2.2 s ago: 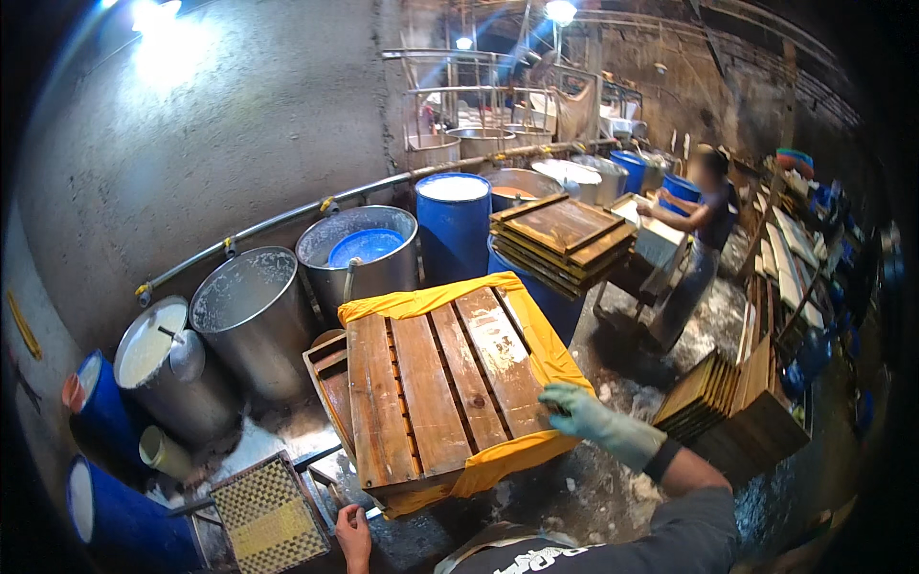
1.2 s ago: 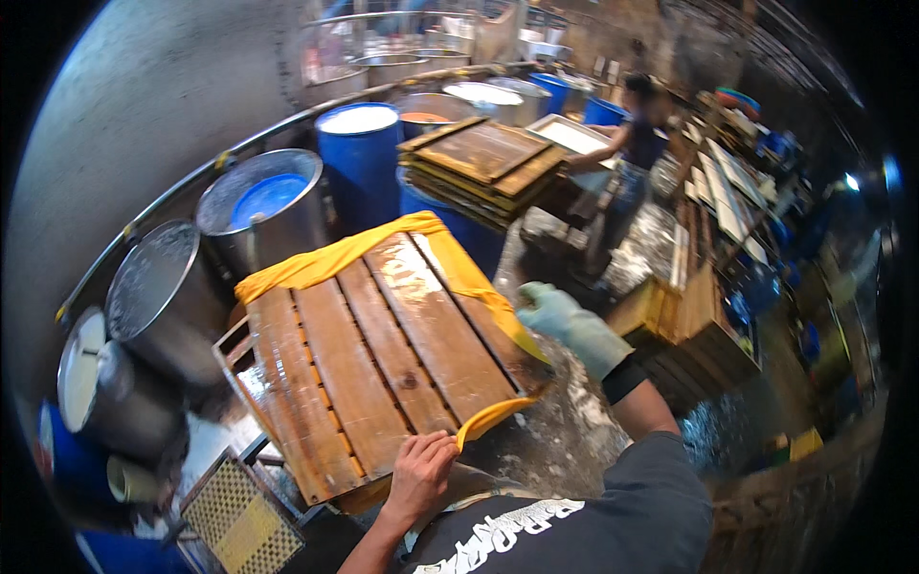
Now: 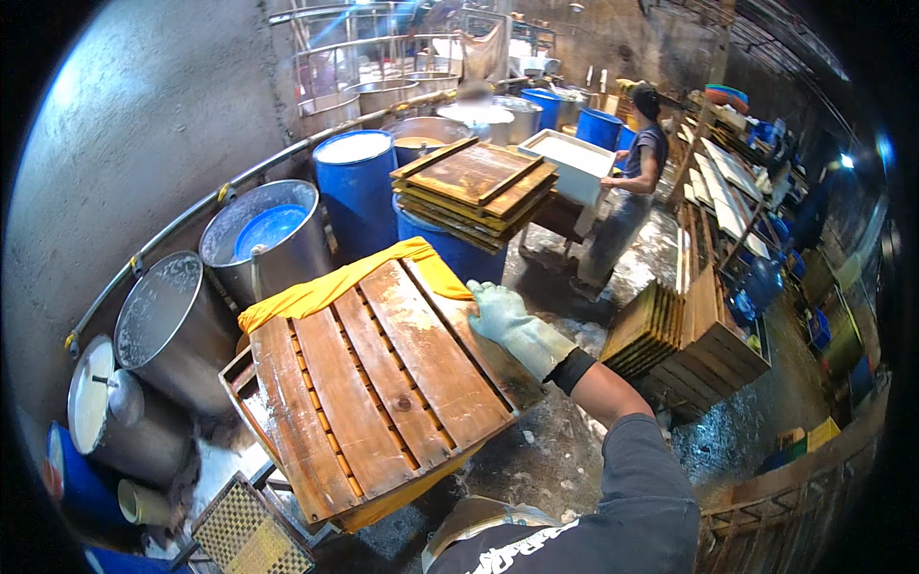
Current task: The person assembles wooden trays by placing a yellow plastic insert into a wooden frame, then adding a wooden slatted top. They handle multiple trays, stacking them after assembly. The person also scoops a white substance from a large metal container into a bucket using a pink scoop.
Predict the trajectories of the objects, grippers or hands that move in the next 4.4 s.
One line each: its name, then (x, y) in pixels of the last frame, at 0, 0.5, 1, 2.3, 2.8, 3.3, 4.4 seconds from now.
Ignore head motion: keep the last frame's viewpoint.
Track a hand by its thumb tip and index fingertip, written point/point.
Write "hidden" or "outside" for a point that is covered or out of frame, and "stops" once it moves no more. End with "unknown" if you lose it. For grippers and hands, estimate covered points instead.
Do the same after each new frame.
slatted wooden mold box: (381, 385) (381, 385) (381, 385) (377, 362) (379, 366) (376, 366) (373, 362)
yellow cloth: (359, 278) (334, 286) (350, 257) (335, 276) stops
left hand: (383, 509)/(380, 513) (301, 538)/(309, 546) (273, 318)/(261, 306) (274, 427)/(294, 428) (273, 425)/(292, 426) (270, 420)/(289, 422) (267, 409)/(285, 403)
right hand: (473, 312)/(474, 287) (439, 253)/(442, 244) (413, 214)/(409, 210) (481, 319)/(479, 315) (557, 204)/(591, 175) (482, 312)/(480, 317) (470, 307)/(468, 315)

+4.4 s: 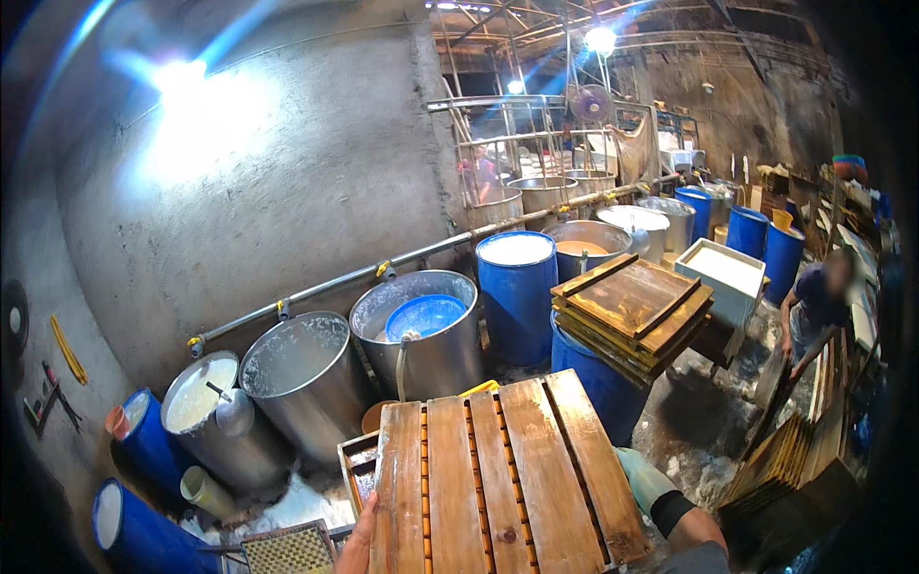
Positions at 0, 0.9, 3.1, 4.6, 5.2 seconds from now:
slatted wooden mold box: (495, 481) (349, 493) (252, 558) stops
metal wire grid: hidden hidden (477, 506) (497, 502) (477, 484)
left hand: (374, 491)/(394, 489) (285, 507)/(311, 505) (364, 538)/(368, 531) (388, 509)/(389, 510) (365, 519)/(369, 512)
right hand: (606, 447)/(602, 453) (508, 390)/(495, 393) (513, 511)/(519, 502) (614, 467)/(612, 471) (621, 452)/(622, 453)

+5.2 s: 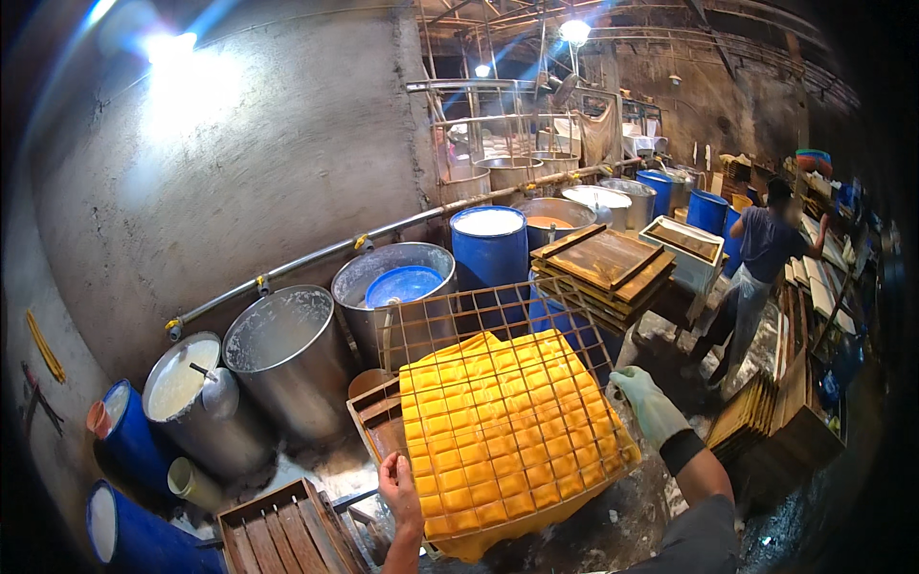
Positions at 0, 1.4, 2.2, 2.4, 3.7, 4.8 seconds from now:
yellow cloth: (505, 438) (505, 438) (505, 438) (505, 438) (505, 438) (568, 412)
metal wire grid: (505, 402) (254, 550) (292, 538) stops
left hand: (399, 460)/(397, 455) (225, 573)/outside (292, 543)/(296, 544) (301, 484)/(305, 481) (567, 367)/(560, 365) (530, 287)/(529, 289)
right hand: (615, 374)/(615, 377) (326, 524)/(328, 526) outside outside (593, 468)/(592, 469) (657, 488)/(637, 486)

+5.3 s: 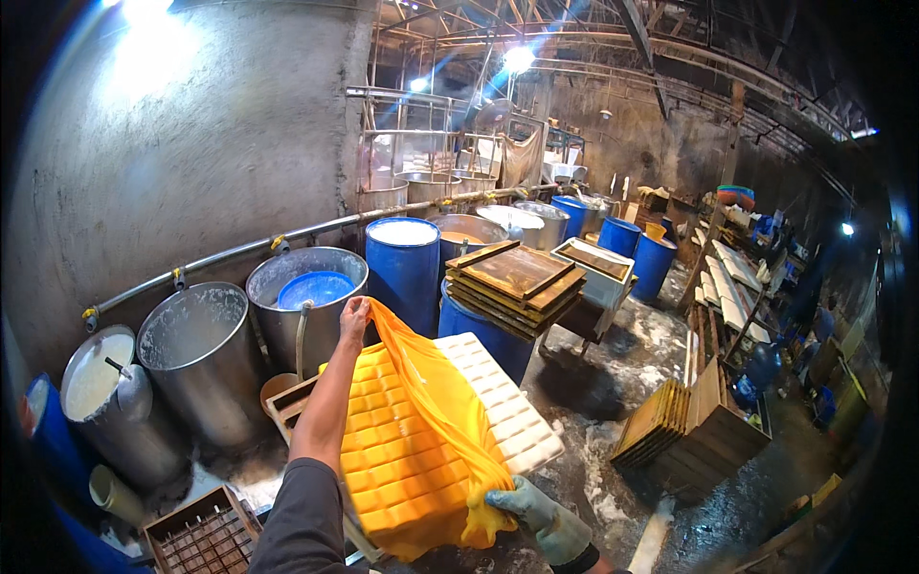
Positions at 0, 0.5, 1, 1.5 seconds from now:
yellow cloth: (414, 438) (303, 452) (243, 461) (282, 512)
left hand: (367, 298)/(367, 299) (256, 323)/(258, 320) (91, 362)/(99, 354) (163, 565)/(168, 555)
right hand: (485, 495)/(471, 492) (238, 482)/(236, 487) (71, 413)/(70, 423) (154, 554)/(156, 551)

